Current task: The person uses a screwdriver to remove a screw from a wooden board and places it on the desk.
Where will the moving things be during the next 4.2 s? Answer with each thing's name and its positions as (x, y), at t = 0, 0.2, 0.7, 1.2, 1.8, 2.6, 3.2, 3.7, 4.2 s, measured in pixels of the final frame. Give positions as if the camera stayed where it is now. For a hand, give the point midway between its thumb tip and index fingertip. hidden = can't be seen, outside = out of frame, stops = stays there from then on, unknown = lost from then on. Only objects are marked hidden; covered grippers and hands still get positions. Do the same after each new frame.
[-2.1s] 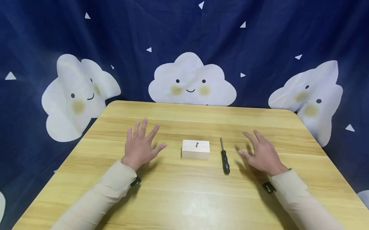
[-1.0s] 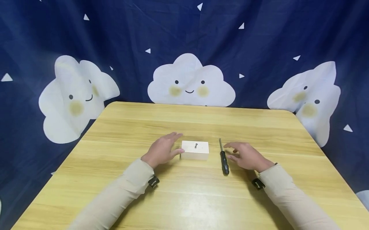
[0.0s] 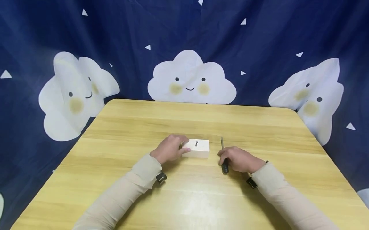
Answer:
black-handled screwdriver: (224, 158) (224, 158) (223, 151) (226, 138) (227, 131) (225, 126) (219, 126) (214, 126) (210, 126)
right hand: (222, 164) (222, 163) (224, 154) (223, 139) (230, 127) (230, 120) (224, 119) (219, 119) (214, 119)

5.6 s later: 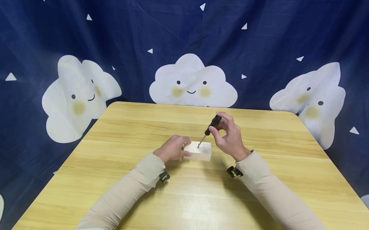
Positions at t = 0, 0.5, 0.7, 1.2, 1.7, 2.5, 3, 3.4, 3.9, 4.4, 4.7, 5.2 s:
right hand: (213, 121) (212, 119) (211, 119) (206, 120) (205, 118) (206, 117) (206, 119) (205, 118) (203, 116) (204, 116) stops

